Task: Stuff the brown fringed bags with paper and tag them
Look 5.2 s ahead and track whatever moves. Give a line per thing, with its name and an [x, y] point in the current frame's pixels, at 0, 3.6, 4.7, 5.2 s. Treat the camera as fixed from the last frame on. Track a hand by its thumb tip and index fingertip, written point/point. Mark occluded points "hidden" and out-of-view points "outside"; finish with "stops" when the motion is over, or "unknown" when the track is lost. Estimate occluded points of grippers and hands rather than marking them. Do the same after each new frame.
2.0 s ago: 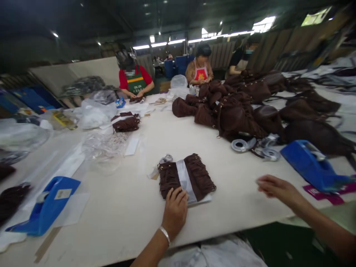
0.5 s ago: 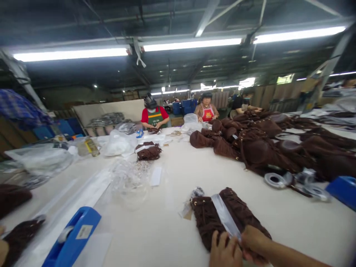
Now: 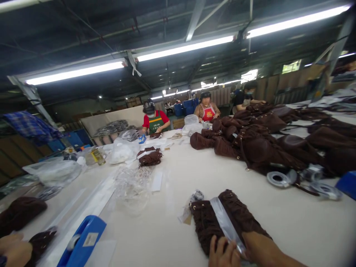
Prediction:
brown fringed bag with white paper band: [227, 221] [187, 193] [142, 149] [147, 153]
left hand: [238, 254]/[238, 253] [175, 197]/[184, 197] unknown
right hand: [247, 252]/[248, 252] [216, 187]/[208, 193] [148, 144]/[149, 145] [152, 148]/[153, 149]

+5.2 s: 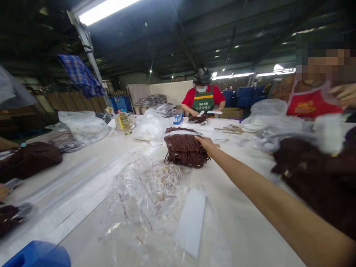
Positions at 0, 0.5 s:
brown fringed bag with white paper band: [186, 144] [193, 139]
right hand: [196, 137]/[196, 139] [280, 205]/[275, 186]

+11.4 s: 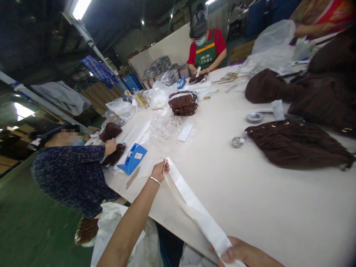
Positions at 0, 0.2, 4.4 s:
long white paper strip with clear film: [199, 211] [200, 210] [241, 169]
left hand: [166, 158]/[167, 160] [166, 155]/[165, 156] [247, 160]/[243, 147]
right hand: [230, 260]/[213, 252] [232, 263]/[214, 248] [277, 173]/[277, 165]

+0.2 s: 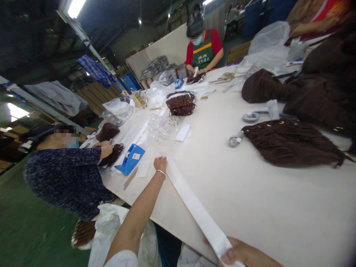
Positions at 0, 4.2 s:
long white paper strip with clear film: [197, 209] [237, 168]
left hand: [164, 155]/[162, 156] [243, 159]/[239, 147]
right hand: [229, 261]/[211, 247] [271, 171]/[271, 163]

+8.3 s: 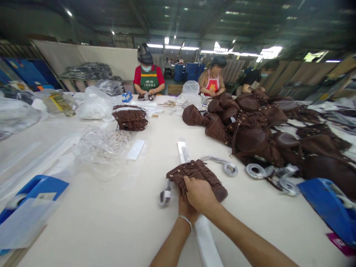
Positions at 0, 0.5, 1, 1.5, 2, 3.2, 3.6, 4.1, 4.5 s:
brown fringed bag with wrapped straps: [197, 180] [194, 176] [195, 176] [196, 182] [194, 195] [200, 177] stops
long white paper strip with clear film: hidden [198, 213] [202, 208] [200, 211] [200, 203] stops
right hand: [190, 187]/[187, 181] [184, 173]/[184, 172] [183, 173]/[184, 171] [180, 182]/[178, 180] [218, 212]/[210, 192] [215, 181]/[214, 179] [211, 169]/[208, 167] [216, 180]/[213, 170] [218, 180]/[215, 179]

